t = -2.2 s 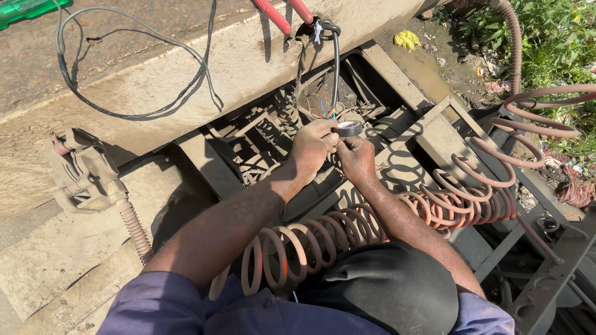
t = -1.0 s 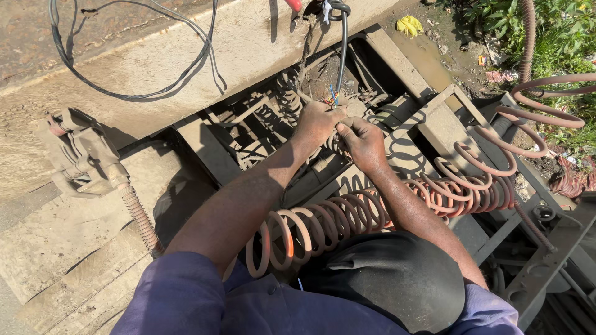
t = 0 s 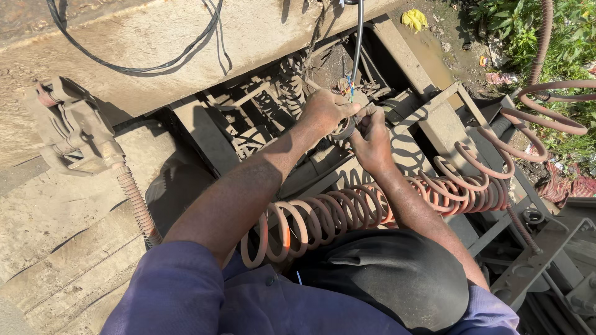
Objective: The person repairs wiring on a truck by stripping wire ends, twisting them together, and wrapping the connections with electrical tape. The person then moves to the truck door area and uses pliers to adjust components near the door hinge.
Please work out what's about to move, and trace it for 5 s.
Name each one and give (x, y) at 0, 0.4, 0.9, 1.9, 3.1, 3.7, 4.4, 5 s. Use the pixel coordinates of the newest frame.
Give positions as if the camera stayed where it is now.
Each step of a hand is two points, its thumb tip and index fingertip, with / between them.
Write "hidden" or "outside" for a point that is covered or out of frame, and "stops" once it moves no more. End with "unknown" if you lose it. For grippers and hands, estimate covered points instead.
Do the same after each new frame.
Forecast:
black electrical tape roll: (342, 128) (363, 115) (362, 120) hidden hidden outside outside outside
dusty cable with coloured wire ends: (315, 86) (313, 94) (309, 95) (315, 87) (327, 86) (315, 83) (324, 92) (311, 80)
left hand: (360, 106)/(356, 111) (355, 103)/(355, 107) (361, 104)/(364, 108) (342, 113)/(342, 105) (148, 42)/(140, 38) outside (271, 115)/(266, 117) (288, 73)/(279, 70)
right hand: (349, 129)/(360, 117) (354, 119)/(348, 119) (359, 118)/(356, 118) (344, 113)/(352, 99) (356, 100)/(362, 93) (288, 88)/(288, 82) (281, 72)/(290, 63) (292, 71)/(298, 61)

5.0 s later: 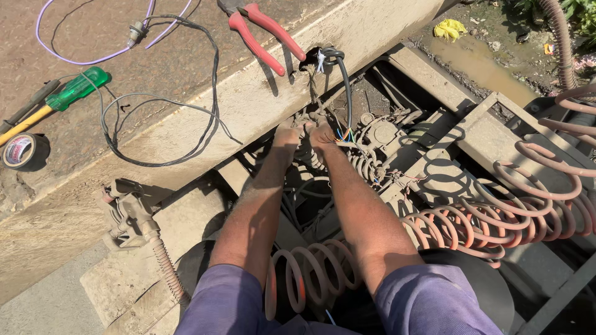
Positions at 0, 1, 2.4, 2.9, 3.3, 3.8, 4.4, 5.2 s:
dusty cable with coloured wire ends: (326, 126) (315, 122) (332, 168) (329, 139) (334, 116) (344, 131) (337, 132) (343, 75)
left hand: (303, 124)/(296, 123) (305, 122)/(300, 116) (304, 171)/(306, 163) (334, 147)/(332, 144) (342, 134)/(332, 126) (334, 147)/(335, 140) (337, 151)/(339, 146) (350, 91)/(349, 92)
right hand: (306, 122)/(312, 112) (324, 104)/(323, 102) (342, 185)/(345, 176) (346, 160)/(343, 154) (334, 100)/(333, 93) (347, 80)/(345, 95) (348, 81)/(341, 94) (350, 107)/(348, 104)

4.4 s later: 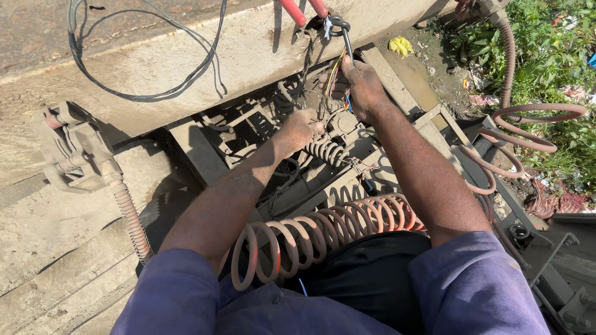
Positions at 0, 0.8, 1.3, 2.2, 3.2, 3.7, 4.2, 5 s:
red-handled pliers: (304, 9) (304, 9) (304, 9) (304, 9) (304, 9) (304, 9) (304, 9) outside
dusty cable with coloured wire ends: (323, 107) (338, 52) (333, 54) (335, 90) (341, 118) (313, 114) (331, 102) (288, 95)
left hand: (321, 126)/(321, 123) (344, 69)/(341, 70) (311, 79)/(311, 76) (328, 95)/(316, 73) (338, 120)/(339, 115) (280, 111)/(283, 109) (309, 111)/(313, 85) outside
right hand: (348, 57)/(336, 69) (341, 85)/(338, 82) (344, 84)/(346, 85) (348, 103)/(345, 103) (342, 110)/(341, 107) (349, 98)/(343, 111) (357, 105)/(360, 99) outside

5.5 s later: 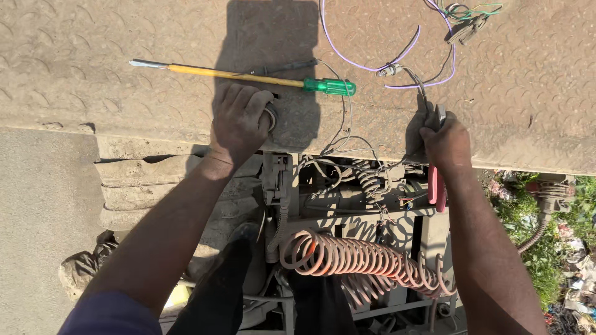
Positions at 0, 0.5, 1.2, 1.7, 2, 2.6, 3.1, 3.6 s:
black electrical tape roll: (267, 118) (329, 156) (254, 253) outside outside outside outside outside
red-handled pliers: (438, 167) (418, 182) (474, 332) outside outside outside (19, 331) outside
test lamp with black wire and probe: (382, 144) (391, 142) (251, 231) outside outside outside outside outside
left hand: (265, 109)/(270, 97) (328, 143)/(327, 125) outside outside/(164, 316) outside outside outside outside
right hand: (419, 129)/(438, 122) (410, 137)/(431, 138) (447, 257)/(447, 238) (210, 292)/(218, 297) (91, 313)/(110, 322) (12, 262)/(37, 256) (68, 282)/(79, 262) outside

